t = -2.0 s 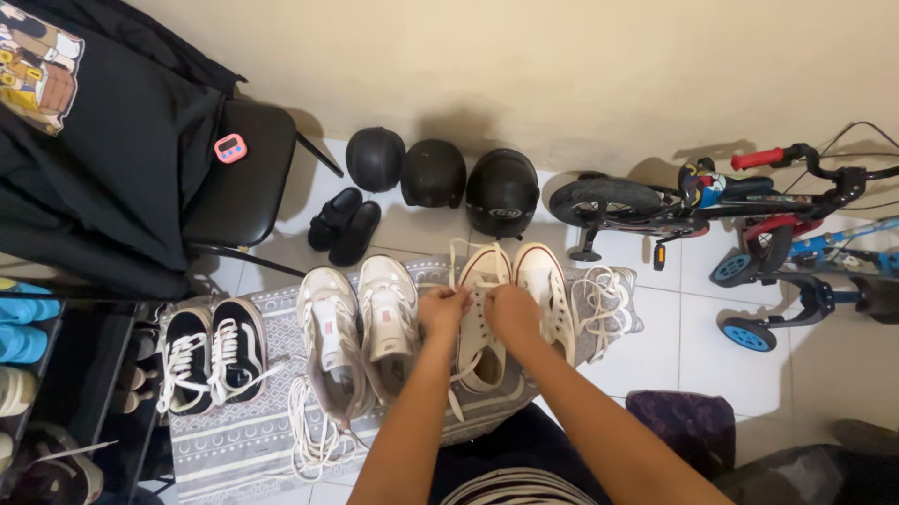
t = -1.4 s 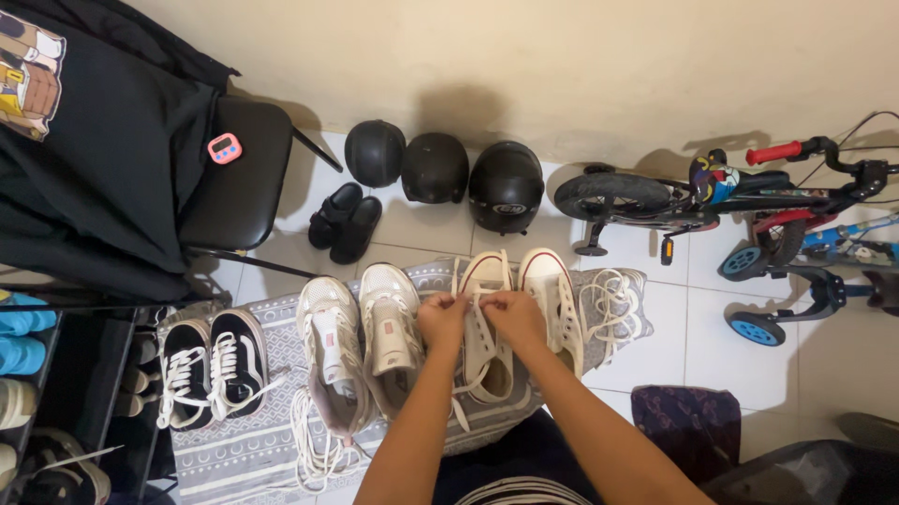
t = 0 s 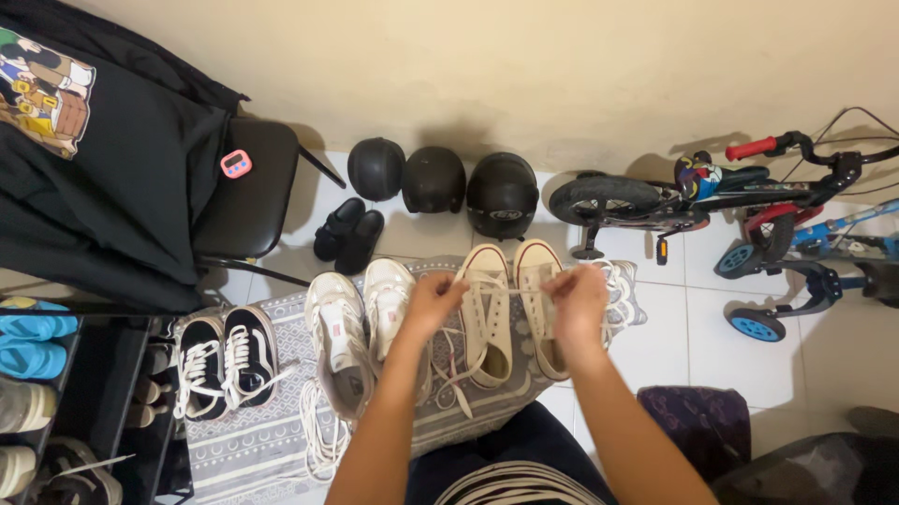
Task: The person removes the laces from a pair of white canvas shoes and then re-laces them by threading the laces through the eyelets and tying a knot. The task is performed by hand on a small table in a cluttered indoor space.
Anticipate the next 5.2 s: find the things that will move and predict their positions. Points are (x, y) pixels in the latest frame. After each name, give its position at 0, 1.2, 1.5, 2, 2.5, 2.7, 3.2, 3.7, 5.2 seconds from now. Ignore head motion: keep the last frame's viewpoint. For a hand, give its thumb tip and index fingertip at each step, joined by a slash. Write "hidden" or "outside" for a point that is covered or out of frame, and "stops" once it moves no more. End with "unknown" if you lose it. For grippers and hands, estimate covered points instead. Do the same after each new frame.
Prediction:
white shoelace: (489, 289) (481, 289) (484, 295) (497, 307) (490, 303) (493, 306) (494, 316) (492, 303) (495, 310)
left hand: (465, 284)/(462, 295) (468, 290)/(476, 271) (470, 298)/(475, 278) (498, 329)/(471, 290) (479, 326)/(463, 299) (480, 333)/(472, 310) (497, 328)/(487, 329) (489, 323)/(486, 325) (487, 344)/(477, 335)
right hand: (590, 266)/(575, 271) (483, 300)/(486, 298) (499, 317)/(503, 319) (533, 333)/(538, 333) (497, 312)/(506, 307) (500, 318)/(506, 320) (506, 362)/(502, 371) (497, 320)/(500, 305) (504, 320)/(510, 322)

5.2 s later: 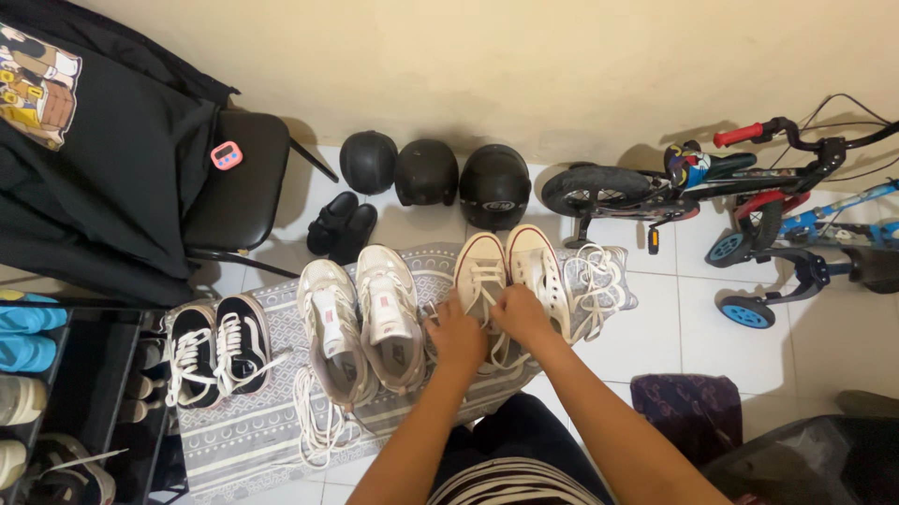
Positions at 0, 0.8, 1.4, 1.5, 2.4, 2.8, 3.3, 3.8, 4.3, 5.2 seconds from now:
white shoelace: (487, 297) (493, 301) (510, 298) (513, 299) (494, 320) (508, 327) (499, 308) (498, 307) (490, 310) (502, 289)
left hand: (481, 330)/(470, 322) (504, 345)/(501, 339) (507, 333)/(518, 320) (506, 335)/(513, 321) (462, 305)/(472, 314) (477, 318)/(484, 324) (515, 328)/(512, 332) (499, 323)/(474, 284) (472, 307)/(466, 302) (488, 303)/(496, 290)
right hand: (497, 307)/(503, 309) (504, 312)/(511, 311) (529, 309)/(524, 317) (538, 307)/(526, 313) (537, 317)/(531, 326) (599, 270)/(593, 289) (511, 302)/(513, 318) (506, 310)/(497, 317) (497, 313)/(485, 317) (513, 270)/(501, 265)

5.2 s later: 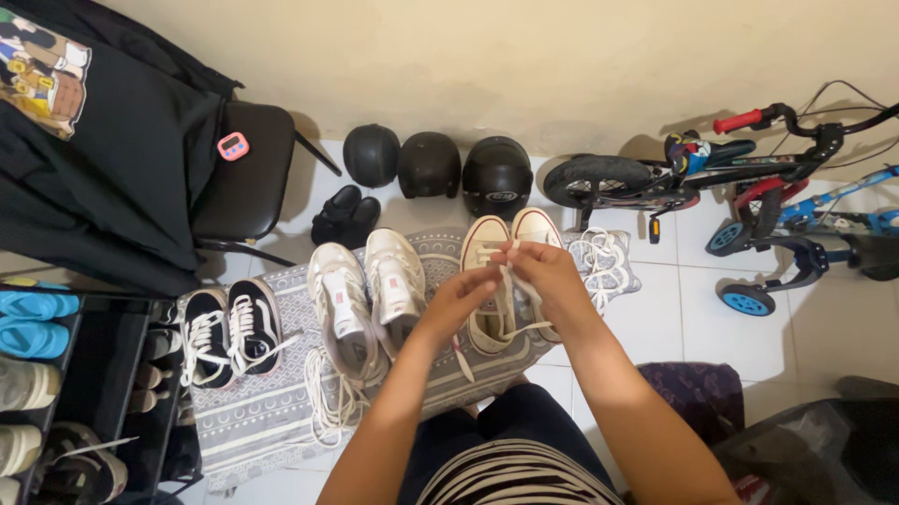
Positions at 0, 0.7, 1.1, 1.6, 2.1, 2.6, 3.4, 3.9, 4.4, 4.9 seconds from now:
white shoelace: (503, 272) (501, 273) (497, 289) (492, 292) (479, 280) (477, 277) (475, 276) (463, 283) (485, 274) (468, 282)
left hand: (489, 286)/(497, 274) (450, 274)/(457, 290) (490, 302)/(494, 308) (489, 295)/(479, 307) (468, 290)/(473, 277) (469, 289)/(472, 276) (420, 303)/(425, 309) (432, 279)/(436, 269) (469, 285)/(465, 281) (425, 269)/(430, 279)
right hand: (513, 253)/(502, 249) (557, 258)/(557, 258) (503, 262)/(493, 255) (497, 306)/(497, 307) (490, 280)/(494, 280) (482, 278)/(481, 279) (505, 256)/(500, 244) (497, 267)/(475, 250) (511, 256)/(499, 245) (500, 272)/(496, 263)

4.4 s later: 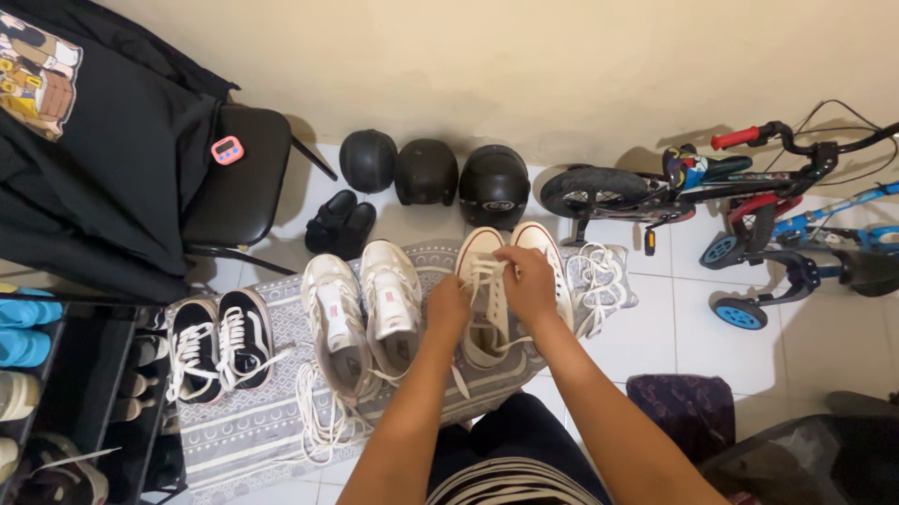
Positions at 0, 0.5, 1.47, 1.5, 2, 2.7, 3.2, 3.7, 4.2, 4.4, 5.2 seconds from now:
white shoelace: (483, 281) (466, 289) (478, 278) (478, 277) (472, 286) (482, 268) (516, 247) (486, 270) (506, 259) (506, 260) (498, 271)
left hand: (467, 290)/(462, 285) (423, 275)/(427, 285) (462, 279)/(465, 272) (462, 282)/(464, 278) (469, 284)/(470, 292) (466, 250)/(475, 246) (508, 244)/(510, 249) (436, 271)/(437, 258) (508, 254)/(501, 258) (492, 262)/(486, 266) (491, 266)/(481, 271)
right hand: (510, 264)/(499, 253) (499, 279)/(495, 270) (494, 302)/(483, 276) (494, 301)/(482, 275) (495, 299)/(477, 282) (491, 267)/(488, 265) (536, 227)/(525, 224) (550, 241)/(540, 241) (519, 250)/(512, 261) (530, 249)/(538, 243) (505, 277)/(500, 265)

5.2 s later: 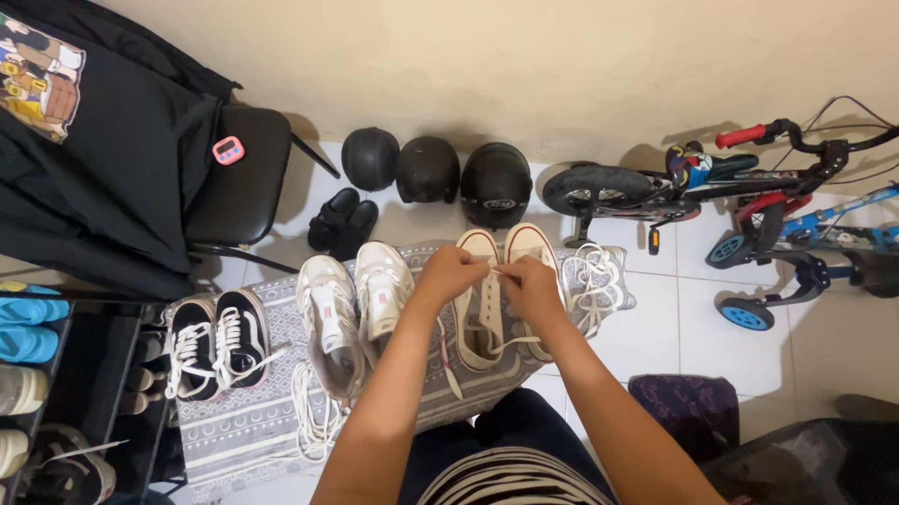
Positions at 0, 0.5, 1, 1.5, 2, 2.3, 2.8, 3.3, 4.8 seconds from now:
white shoelace: (494, 274) (495, 281) (492, 286) (489, 283) (488, 283) (490, 284) (488, 278) (499, 274) (489, 292)
left hand: (487, 269)/(478, 273) (474, 286)/(475, 285) (469, 298)/(472, 299) (482, 291)/(474, 293) (488, 290)/(484, 287) (478, 297)/(475, 290) (456, 292)/(458, 293) (452, 334)/(447, 316) (466, 307)/(473, 307)
right hand: (502, 279)/(497, 267) (502, 284)/(501, 273) (501, 282)/(498, 273) (492, 282)/(496, 278) (494, 282)/(496, 278) (510, 269)/(508, 263) (532, 262)/(524, 252) (548, 246)/(545, 247) (510, 287)/(514, 281)

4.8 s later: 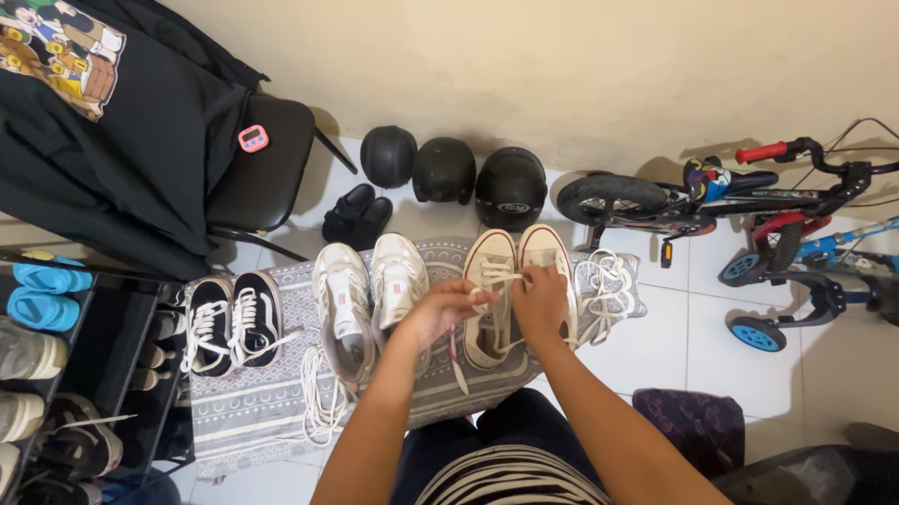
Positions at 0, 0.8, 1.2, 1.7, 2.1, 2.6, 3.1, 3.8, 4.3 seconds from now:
white canvas shoe with red trim: (489, 297) (490, 297) (491, 291) (486, 289) (492, 289) (492, 289) (492, 289) (496, 280) (494, 281)
white shoelace: (496, 285) (483, 298) (491, 278) (491, 278) (492, 283) (498, 300) (492, 293) (488, 294) (495, 286)
left hand: (473, 296)/(479, 297) (467, 317)/(448, 298) (488, 323)/(476, 265) (474, 320)/(456, 286) (481, 319)/(466, 320) (491, 342)/(479, 347) (481, 310)/(477, 322) (478, 319)/(476, 320) (492, 335)/(475, 320)
right hand: (517, 282)/(521, 276) (494, 305)/(514, 282) (501, 322)/(520, 284) (518, 312)/(514, 282) (512, 315)/(520, 308) (530, 325)/(524, 334) (513, 329)/(504, 320) (494, 301)/(490, 302) (507, 303)/(508, 314)

